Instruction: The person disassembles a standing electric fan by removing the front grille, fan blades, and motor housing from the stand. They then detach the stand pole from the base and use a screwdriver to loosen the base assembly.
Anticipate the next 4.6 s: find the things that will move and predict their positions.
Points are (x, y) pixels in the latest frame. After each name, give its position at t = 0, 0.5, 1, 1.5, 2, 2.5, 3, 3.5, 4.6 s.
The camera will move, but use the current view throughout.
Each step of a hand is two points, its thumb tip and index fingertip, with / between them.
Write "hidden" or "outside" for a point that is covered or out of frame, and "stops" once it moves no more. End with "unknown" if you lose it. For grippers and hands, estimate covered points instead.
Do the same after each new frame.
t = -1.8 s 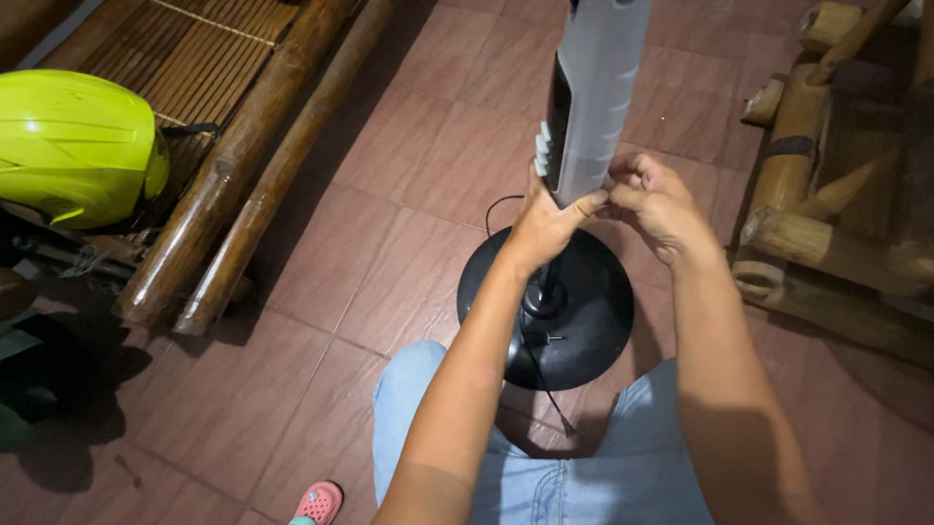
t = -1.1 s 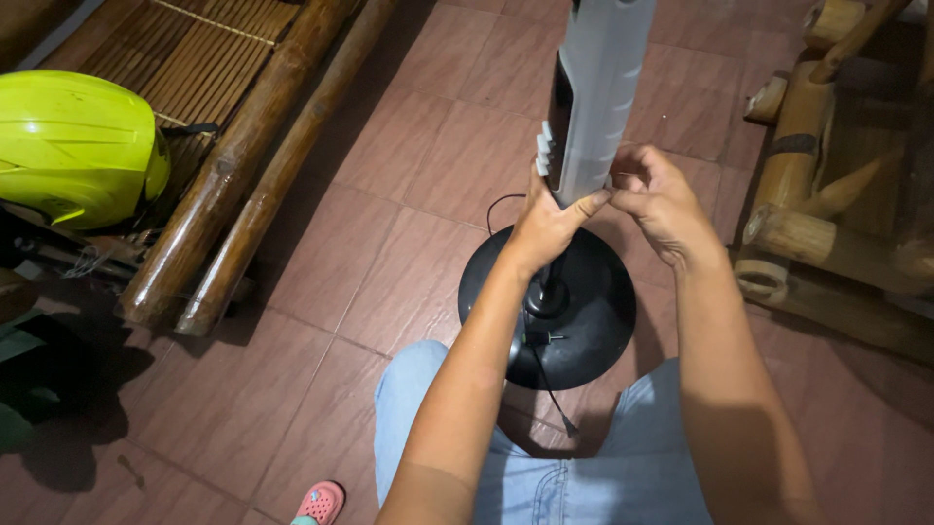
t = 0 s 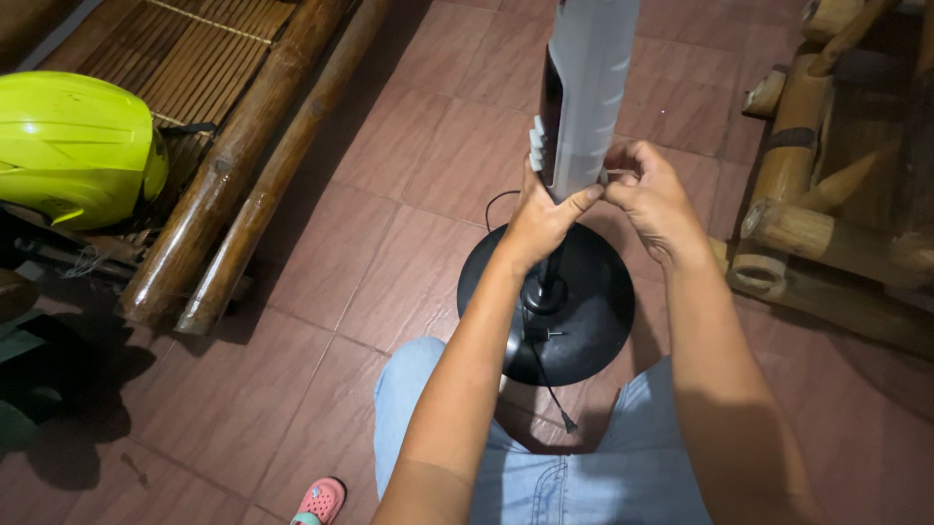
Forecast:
grey fan motor housing with control column: (585, 88) (591, 89) (594, 87) (600, 90) (602, 92) (601, 93) (597, 93) (597, 94) (628, 56)
white knob screw: (604, 176) hidden hidden hidden (619, 182) (638, 176) (630, 179) (634, 174) outside
left hand: (600, 188)/(561, 142) (602, 191)/(568, 144) (603, 190)/(566, 146) (606, 194)/(566, 144) (609, 195)/(569, 140) (607, 194)/(574, 144) (599, 193)/(575, 154) (603, 192)/(563, 139) (640, 283)/(603, 285)
right hand: (604, 186)/(603, 154) (604, 179)/(607, 154) (609, 170)/(594, 186) (611, 169)/(604, 173) (623, 168)/(621, 163) (619, 186)/(615, 163) (611, 175)/(606, 166) (630, 188)/(638, 157) outside

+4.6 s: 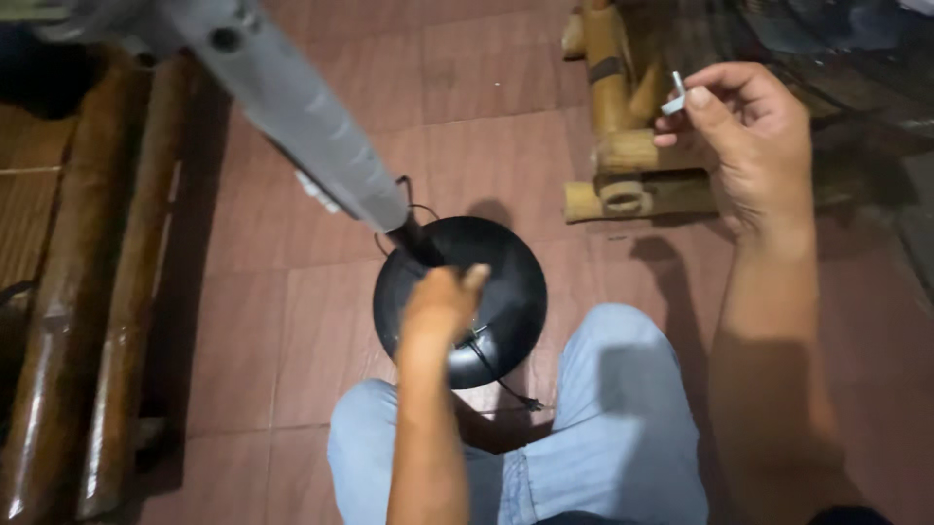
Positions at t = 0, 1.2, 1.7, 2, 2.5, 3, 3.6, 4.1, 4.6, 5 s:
grey fan motor housing with control column: (277, 88) (277, 88) (277, 88) (227, 122) (221, 112) (237, 107) (283, 93) (284, 103) (295, 121) (278, 110)
left hand: (481, 262)/(458, 276) (721, 126)/(779, 46) (385, 246)/(376, 234) (400, 223)/(353, 207) (395, 208)/(378, 188) (402, 207)/(387, 183) (420, 221)/(394, 182) (408, 212)/(377, 199) (412, 216)/(379, 204) (418, 214)/(391, 205)
right hand: (696, 93)/(695, 86) (809, 38)/(809, 33) (442, 199)/(440, 170) (267, 172)/(313, 41) (241, 126)/(268, 61) (251, 119)/(295, 42) (292, 125)/(320, 49) (276, 125)/(304, 69) (306, 146)/(336, 41) (273, 158)/(308, 45)

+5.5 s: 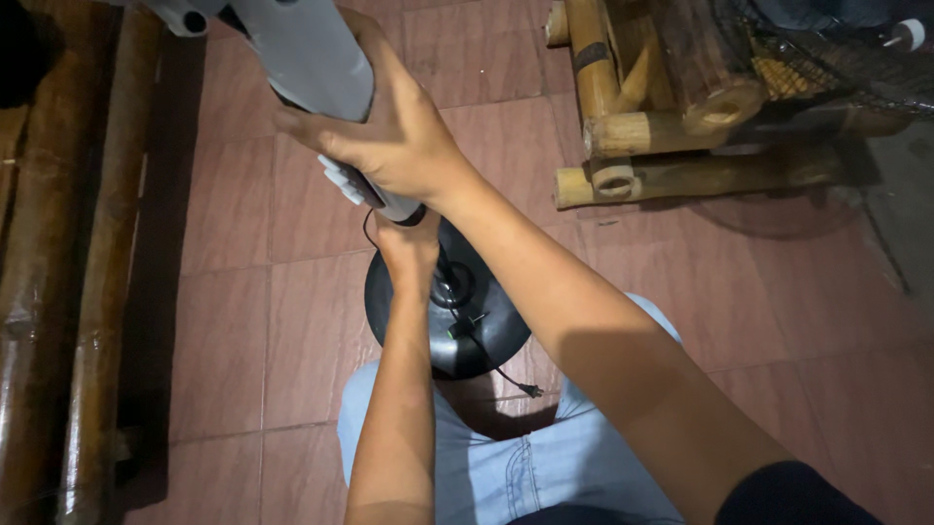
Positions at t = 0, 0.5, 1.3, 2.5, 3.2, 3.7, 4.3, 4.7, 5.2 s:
grey fan motor housing with control column: (314, 66) (308, 69) (283, 88) stops
left hand: (438, 194)/(399, 180) (432, 194)/(389, 179) (450, 216)/(430, 200) (738, 111)/(742, 90) (729, 45)/(716, 31) outside outside outside outside
right hand: (287, 128)/(322, 12) (291, 129)/(319, 10) (490, 182)/(480, 145) (744, 170)/(735, 168) (690, 152)/(684, 148) (701, 153)/(700, 149) (677, 185)/(676, 183) (668, 192)/(666, 190) (662, 198)/(658, 198)

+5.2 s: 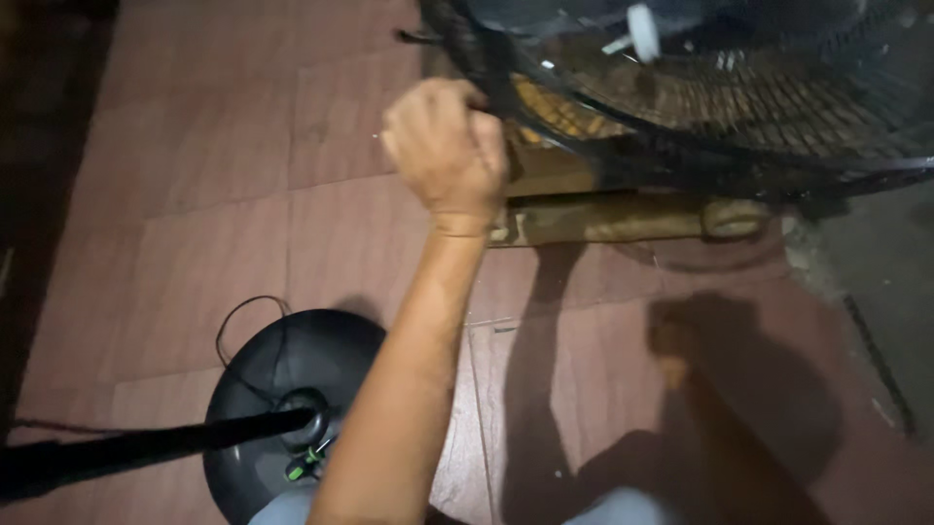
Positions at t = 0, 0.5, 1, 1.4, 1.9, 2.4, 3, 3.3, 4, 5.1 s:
small dark metal nut: hidden hidden (707, 223) hidden hidden hidden hidden hidden (453, 354) hidden
left hand: (478, 109)/(470, 97) (488, 171)/(489, 144) (446, 456)/(448, 438) (406, 515)/(416, 505) outside outside outside (100, 523)/outside (370, 448)/(360, 423) (622, 67)/(643, 44)
right hand: (579, 300)/(577, 298) (571, 333)/(564, 333) (721, 221)/(719, 223) (764, 8)/(775, 6) (619, 210)/(633, 192) outside (277, 513)/(293, 495) outside/(295, 513) (490, 372)/(469, 333) (727, 89)/(720, 75)

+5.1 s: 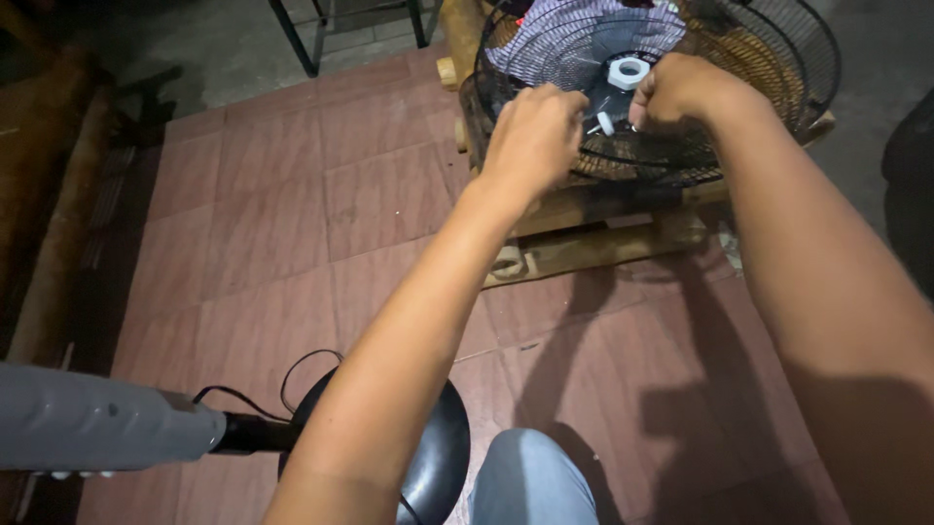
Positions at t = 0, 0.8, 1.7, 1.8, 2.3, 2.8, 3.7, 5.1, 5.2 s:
grey fan motor housing with control column: (73, 419) (73, 419) (73, 419) (73, 419) (73, 419) (73, 419) (91, 331) (142, 288) (146, 289)
left hand: (573, 116)/(583, 104) (606, 126)/(599, 128) (373, 386)/(362, 350) (339, 431)/(331, 401) (256, 438)/(226, 420) (292, 420)/(260, 393) (326, 357)/(293, 353) stops
right hand: (644, 126)/(638, 118) (635, 118)/(632, 110) (396, 339)/(389, 330) (377, 384)/(370, 376) (319, 422)/(311, 403) (315, 390)/(314, 346) (162, 397)/(236, 276) (138, 308)/(149, 243) (122, 312)/(142, 250)

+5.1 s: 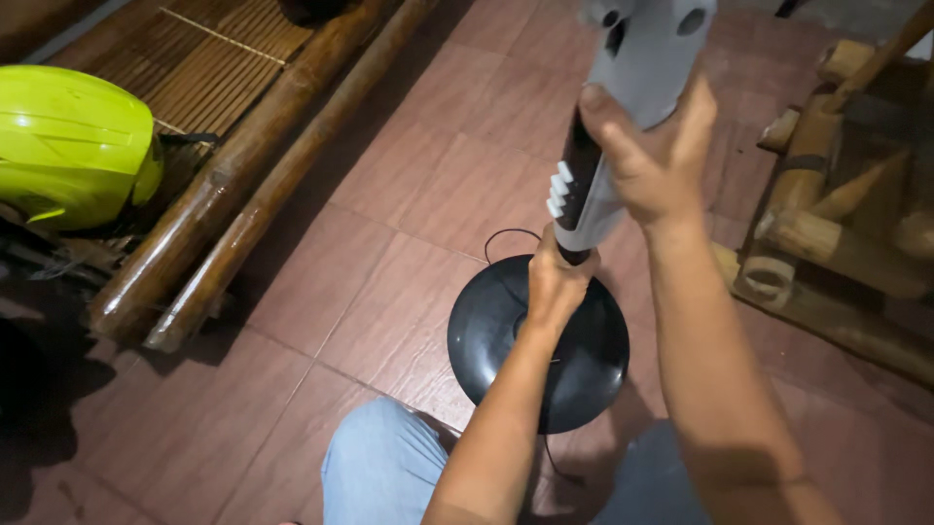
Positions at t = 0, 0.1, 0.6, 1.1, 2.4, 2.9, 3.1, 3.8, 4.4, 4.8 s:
grey fan motor housing with control column: (636, 95) (636, 98) (567, 86) (547, 114) (547, 114) (570, 119) (599, 108) (619, 118) (662, 58) (707, 34)
left hand: (596, 246)/(571, 221) (598, 248)/(574, 225) (569, 259)/(558, 258) (571, 272)/(563, 264) (573, 266)/(567, 247) (589, 260)/(569, 231) (594, 256)/(571, 236) (593, 274)/(586, 254) (591, 266)/(575, 247) (589, 279)/(580, 216)
right hand: (596, 112)/(647, 57) (589, 107)/(636, 60) (548, 113)/(610, 41) (615, 165)/(626, 124) (585, 257)/(593, 237) (531, 188)/(591, 122) (549, 169)/(626, 120) (572, 198)/(597, 129) (604, 126)/(630, 70) (671, 60)/outside

